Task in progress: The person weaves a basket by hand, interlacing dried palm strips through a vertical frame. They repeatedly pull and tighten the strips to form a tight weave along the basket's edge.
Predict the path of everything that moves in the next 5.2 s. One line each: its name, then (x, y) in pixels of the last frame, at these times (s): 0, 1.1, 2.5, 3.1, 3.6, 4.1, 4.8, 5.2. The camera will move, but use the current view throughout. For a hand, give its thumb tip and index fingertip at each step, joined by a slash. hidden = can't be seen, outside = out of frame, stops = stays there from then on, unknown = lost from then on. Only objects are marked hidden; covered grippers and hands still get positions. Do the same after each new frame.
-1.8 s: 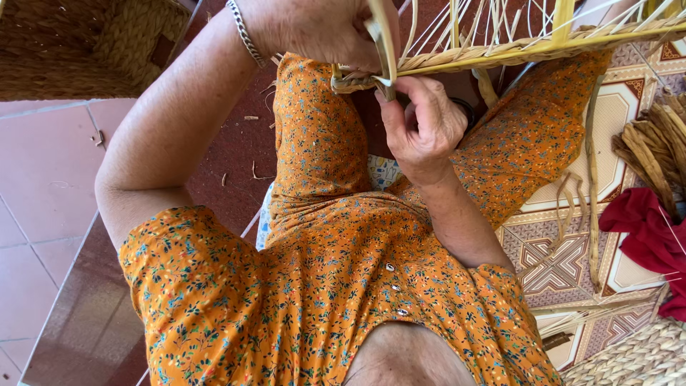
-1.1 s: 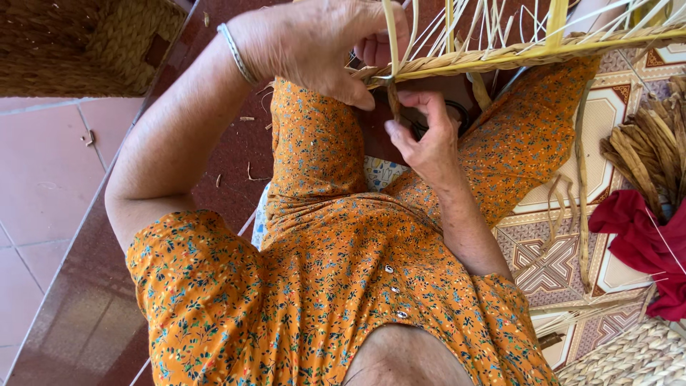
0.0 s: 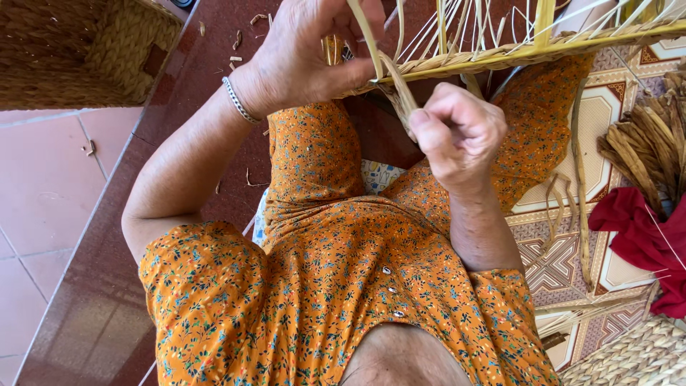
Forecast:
partly woven basket: (504, 38) (496, 45) (496, 45) (490, 40) (501, 40) (517, 42) (495, 44) (492, 44)
short dried palm strip: (402, 91) (389, 59) (398, 91) (405, 108) (424, 81) (410, 65) (397, 60) (400, 62)
left hand: (382, 65)/(375, 27) (397, 69)/(401, 43) (384, 90)/(392, 86) (408, 62)/(397, 64) (398, 18)/(410, 28) (400, 56)/(407, 42) (405, 71)/(405, 63) (404, 63)/(392, 55)
right hand: (420, 108)/(427, 130) (402, 100)/(406, 82) (400, 102)/(415, 107) (407, 123)/(419, 132) (442, 117)/(426, 104) (424, 77)/(450, 74) (406, 102)/(410, 81) (403, 96)/(413, 81)

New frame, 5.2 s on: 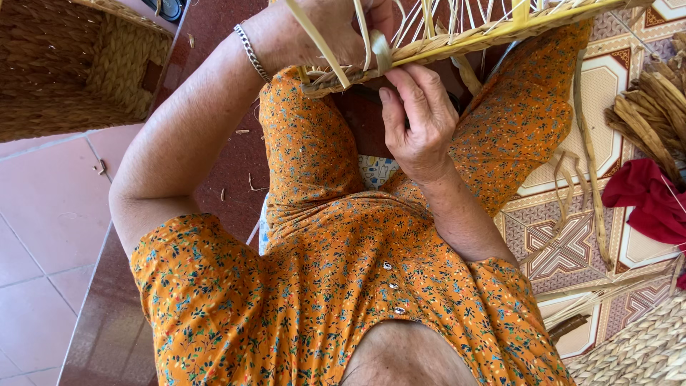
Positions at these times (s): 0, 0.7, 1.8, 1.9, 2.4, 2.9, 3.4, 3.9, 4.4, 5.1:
partly woven basket: (472, 24) (471, 25) (490, 19) (490, 17) (473, 20) (471, 23) (471, 25) (470, 24) (476, 25) (464, 28)
short dried palm strip: (381, 51) (392, 87) (380, 18) (387, 20) (378, 47) (383, 46) (387, 46) (397, 53) (401, 72) (409, 95)
left hand: (385, 52)/(372, 45) (355, 64)/(382, 61) (386, 63)/(390, 52) (388, 48)/(388, 46) (376, 31)/(380, 26) unknown
right hand: (385, 86)/(392, 70) (401, 101)/(407, 105) (403, 83)/(397, 52) (410, 83)/(409, 59) (401, 91)/(406, 66) (397, 88)/(409, 62) (396, 90)/(408, 65) (399, 73)/(417, 65) (407, 87)/(418, 89) (426, 121)/(429, 129)

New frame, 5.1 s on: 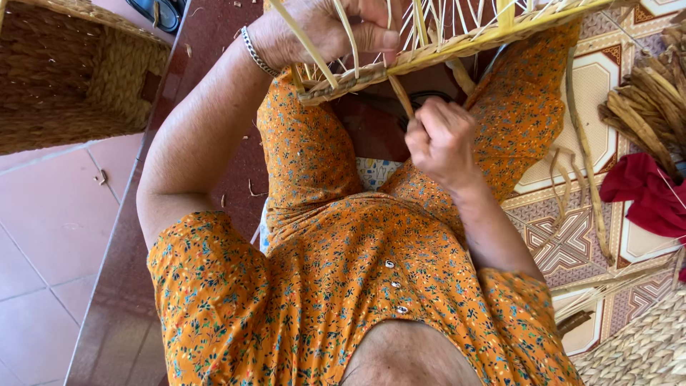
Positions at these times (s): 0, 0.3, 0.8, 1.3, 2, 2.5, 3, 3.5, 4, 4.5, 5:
partly woven basket: (450, 28) (456, 25) (501, 16) (456, 24) (452, 26) (456, 27) (458, 27) (456, 23) (455, 17) (455, 28) (456, 27)
short dried palm strip: (402, 96) (412, 80) (394, 22) (380, 44) (386, 52) (397, 56) (408, 77) (420, 83) (417, 59) (397, 57) (393, 59)
left hand: (395, 50)/(391, 52) (376, 47)/(393, 44) (391, 45)/(392, 42) (362, 43)/(373, 35) (390, 53)/(391, 42) (392, 56)/(386, 42) (378, 59)/(395, 50) (396, 59)/(397, 52) (390, 59)/(397, 53) (413, 37)/(409, 30) (412, 44)/(416, 32)
right hand: (420, 121)/(423, 129) (436, 94)/(424, 107) (436, 50)/(421, 43) (397, 92)/(403, 69) (394, 90)/(401, 65) (398, 79)/(410, 65) (413, 77)/(427, 85) (446, 95)/(446, 97) (430, 64)/(429, 56) (422, 88)/(427, 71) (411, 87)/(424, 64)

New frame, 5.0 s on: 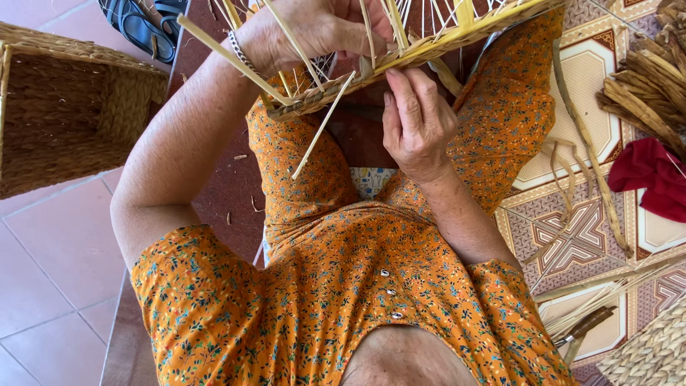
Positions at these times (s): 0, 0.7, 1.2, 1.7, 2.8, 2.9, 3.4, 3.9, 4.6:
partly woven basket: (423, 28) (416, 30) (425, 30) (422, 33) (421, 32) (421, 32) (417, 28) (416, 30) (398, 35)
short dried palm strip: (366, 64) (359, 74) (385, 74) (372, 95) (382, 73) (383, 72) (384, 67) (374, 74) hidden
left hand: (382, 48)/(386, 36) (374, 63)/(372, 60) (368, 67)/(382, 61) (375, 56)/(370, 57) (378, 67)/(372, 58) (381, 66)/(373, 51) (382, 65)/(382, 56) (377, 58)/(373, 62) (264, 100)/(269, 72)
right hand: (387, 90)/(395, 66) (385, 90)/(392, 69) (389, 79)/(401, 83) (375, 112)/(383, 116) (393, 76)/(406, 80) (394, 74)/(407, 78) (390, 63)/(407, 66) (378, 75)/(393, 71) (401, 73)/(408, 80)

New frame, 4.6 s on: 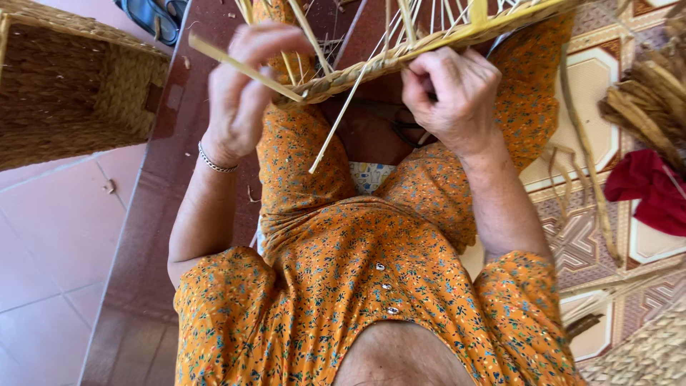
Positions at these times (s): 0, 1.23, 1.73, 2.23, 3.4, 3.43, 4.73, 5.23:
partly woven basket: (418, 28) (355, 33) (360, 20) outside (393, 39) stops
long dried palm strip: (587, 159) (587, 159) (587, 159) (685, 210) (473, 207) (471, 206) (488, 201) (503, 207)
wide pale palm strip: hidden hidden hidden hidden hidden hidden (637, 235) (640, 184)
left hand: (280, 83)/(288, 54) (207, 72)/(242, 55) (203, 108)/(233, 72) (180, 92)/(184, 43) (383, 157)/(388, 153) (382, 157)/(386, 153) (394, 131)/(402, 131) (409, 141)/(417, 135)

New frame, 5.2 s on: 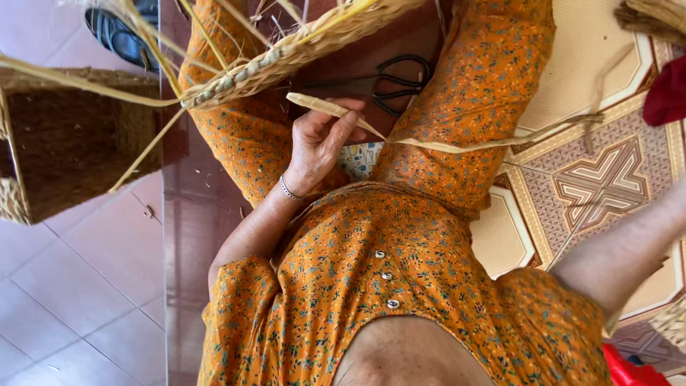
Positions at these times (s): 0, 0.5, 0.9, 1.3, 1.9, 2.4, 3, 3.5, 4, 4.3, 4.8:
partly woven basket: (284, 43) (284, 43) (284, 43) (299, 8) outside outside outside outside outside outside outside
long dried palm strip: (450, 148) (450, 135) (435, 128) (437, 119) (432, 112) (431, 113) (423, 114) (424, 114) (425, 114) (421, 113) (366, 121)
wide pale palm strip: (615, 39) outside stops
left hand: (352, 118)/(360, 107) (367, 110)/(374, 106) (340, 146)/(336, 144) (242, 82)/(229, 72) (252, 58)/(242, 44) (253, 57)/(246, 64) (257, 50)/(257, 47) (252, 51)/(261, 44) (254, 41)/(248, 44) (227, 46)/(245, 38) (262, 53)/(243, 54)
right hand: (681, 74)/(676, 68) (635, 122)/(660, 120) (301, 120)/(300, 107) (310, 70)/(307, 67) (304, 52)/(308, 52) (302, 59)/(306, 59) (276, 60)/(291, 68) (275, 55)/(289, 69) (270, 63)/(279, 65) (270, 48)/(284, 65) (302, 75)/(303, 65)

